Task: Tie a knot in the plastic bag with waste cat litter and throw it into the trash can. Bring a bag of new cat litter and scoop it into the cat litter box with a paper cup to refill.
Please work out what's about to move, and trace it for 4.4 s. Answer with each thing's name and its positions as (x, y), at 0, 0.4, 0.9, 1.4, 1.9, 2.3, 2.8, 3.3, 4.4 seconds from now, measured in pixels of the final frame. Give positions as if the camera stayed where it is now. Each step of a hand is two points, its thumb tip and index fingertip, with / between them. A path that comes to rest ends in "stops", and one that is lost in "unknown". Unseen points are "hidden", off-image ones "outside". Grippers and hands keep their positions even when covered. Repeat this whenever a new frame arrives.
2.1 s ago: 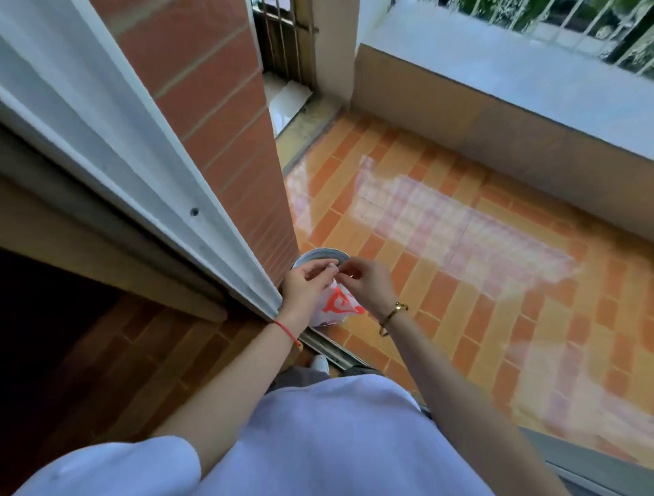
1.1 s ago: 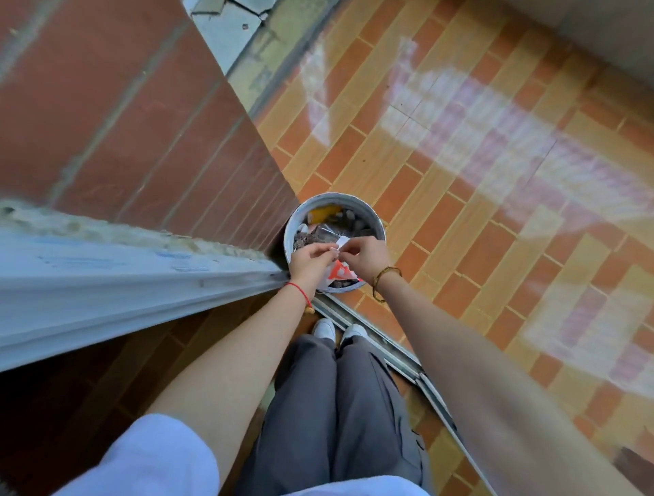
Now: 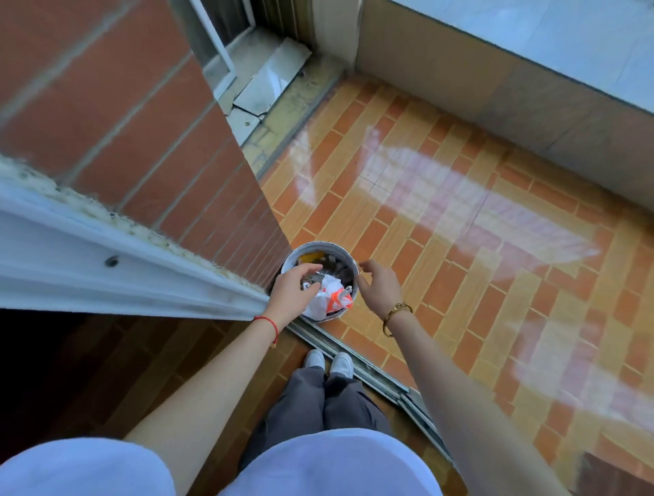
left hand: (319, 283)/(322, 266) (328, 296)/(336, 279) (341, 312)/(357, 291) (325, 386)/(353, 370) outside outside outside unknown
right hand: (360, 274)/(359, 265) (388, 291)/(391, 278) (432, 340)/(437, 321) (401, 495)/(417, 468) outside outside unknown

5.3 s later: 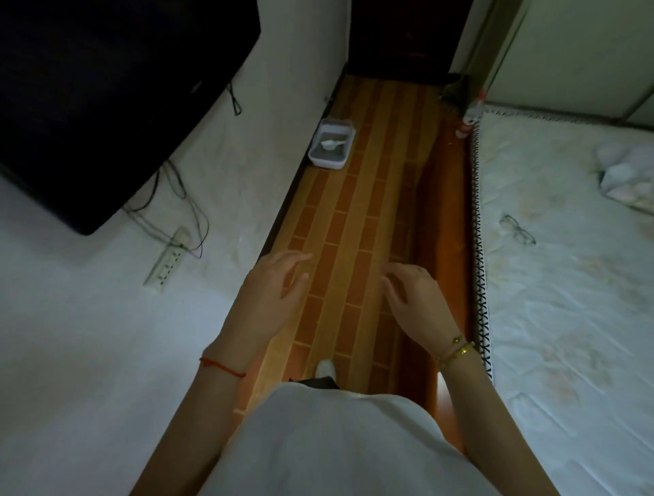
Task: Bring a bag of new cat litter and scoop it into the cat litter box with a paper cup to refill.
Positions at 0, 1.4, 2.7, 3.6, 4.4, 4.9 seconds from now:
left hand: (306, 271)/(311, 251) (398, 49)/(401, 43) outside outside outside (571, 6)/(571, 10)
right hand: (385, 281)/(379, 274) (438, 61)/(436, 63) outside outside outside (602, 9)/(597, 17)

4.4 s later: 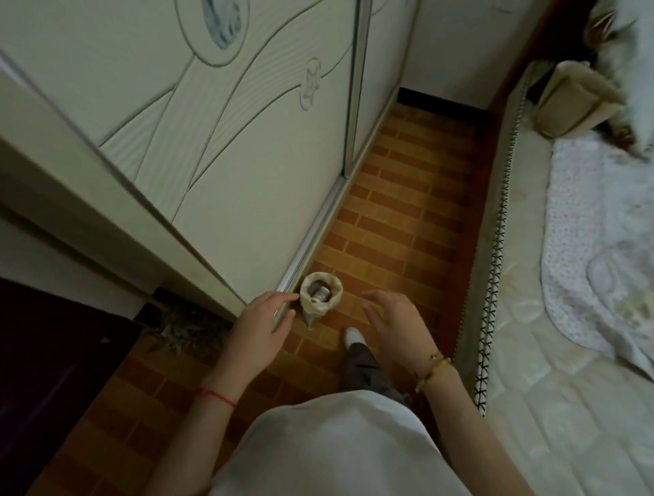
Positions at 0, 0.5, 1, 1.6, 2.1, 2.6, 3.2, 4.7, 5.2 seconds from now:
yellowish cat litter bag: (320, 296) (320, 296) (320, 296) (320, 296) (321, 295) (332, 285) (348, 262) outside outside
printed paper cup: (320, 292) (320, 292) (320, 292) (320, 292) (320, 292) (331, 283) (346, 259) outside outside
left hand: (293, 309)/(299, 293) (317, 247)/(319, 246) (315, 260)/(317, 262) (312, 295)/(305, 299) (310, 303)/(307, 311) (314, 290)/(314, 297) (324, 270)/(322, 277) outside outside
right hand: (365, 302)/(361, 294) (383, 228)/(378, 233) (356, 236)/(358, 242) (332, 269)/(336, 271) (333, 278)/(333, 278) (351, 269)/(349, 269) (369, 239)/(367, 239) outside outside

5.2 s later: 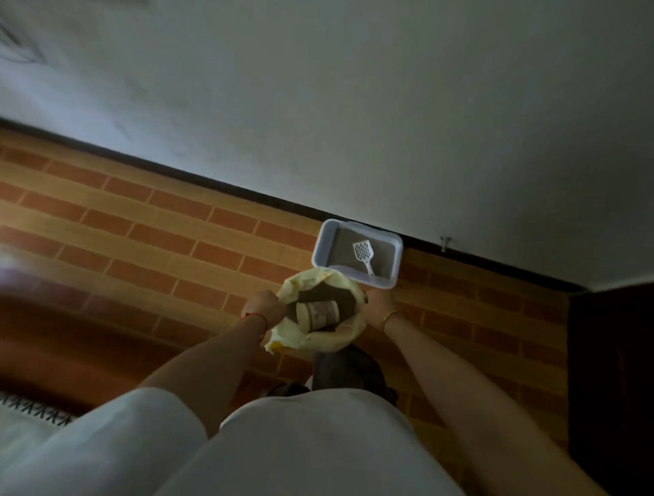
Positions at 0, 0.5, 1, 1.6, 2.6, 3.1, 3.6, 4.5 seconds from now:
yellowish cat litter bag: (317, 311) (292, 242) (281, 227) (287, 226) (299, 235) stops
printed paper cup: (318, 315) (293, 244) (281, 230) (285, 230) (297, 239) (295, 239) (296, 239) (300, 242)
left hand: (284, 305)/(275, 315) (258, 252)/(258, 261) (259, 242)/(263, 248) (271, 235)/(274, 243) (291, 242)/(291, 250) (296, 243)/(294, 251) stops
right hand: (358, 306)/(358, 304) (326, 223)/(329, 228) (301, 207)/(305, 209) (300, 211)/(304, 213) (296, 240)/(299, 229) (294, 246)/(297, 227) (298, 236)/(299, 225) (297, 243)/(302, 238)

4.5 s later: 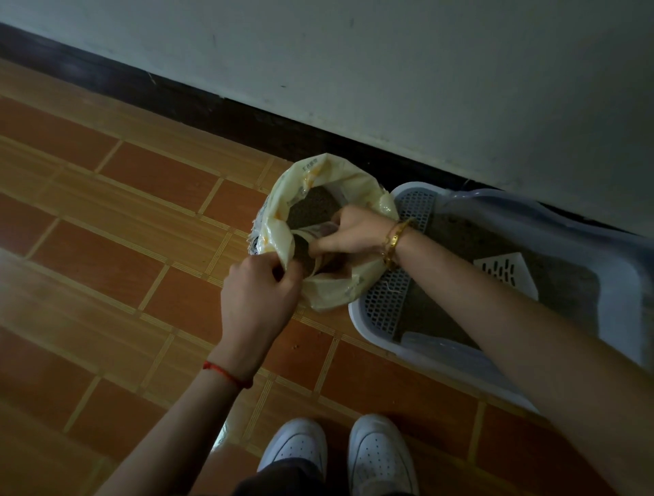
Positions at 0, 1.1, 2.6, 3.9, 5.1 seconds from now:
yellowish cat litter bag: (323, 229) (320, 233) (331, 237) (338, 240) (339, 241)
printed paper cup: (317, 243) (344, 209) (486, 240) (531, 260) (535, 219)
left hand: (299, 257)/(289, 284) (295, 257)/(286, 282) (296, 262)/(289, 290) (307, 267)/(297, 295) (312, 268)/(298, 298)
right hand: (305, 248)/(325, 231) (339, 227)/(370, 173) (474, 252)/(496, 239) (513, 283)/(569, 231) (513, 242)/(585, 195)

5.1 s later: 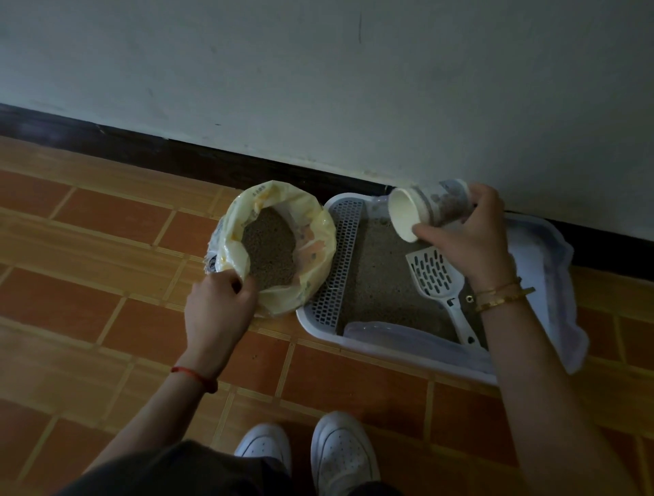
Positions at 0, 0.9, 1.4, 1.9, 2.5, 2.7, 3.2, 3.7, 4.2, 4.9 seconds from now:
printed paper cup: (429, 208) (262, 243) (264, 257) (274, 235) (394, 213) (404, 228) (418, 237) (433, 258) (451, 226) (312, 217)
right hand: (414, 229)/(463, 184) (268, 265)/(263, 211) (252, 280)/(273, 239) (281, 236)/(297, 221) (384, 222)/(411, 204) (391, 245)/(429, 206) (407, 253)/(441, 213) (430, 280)/(453, 222) (444, 255)/(469, 189) (307, 237)/(338, 183)

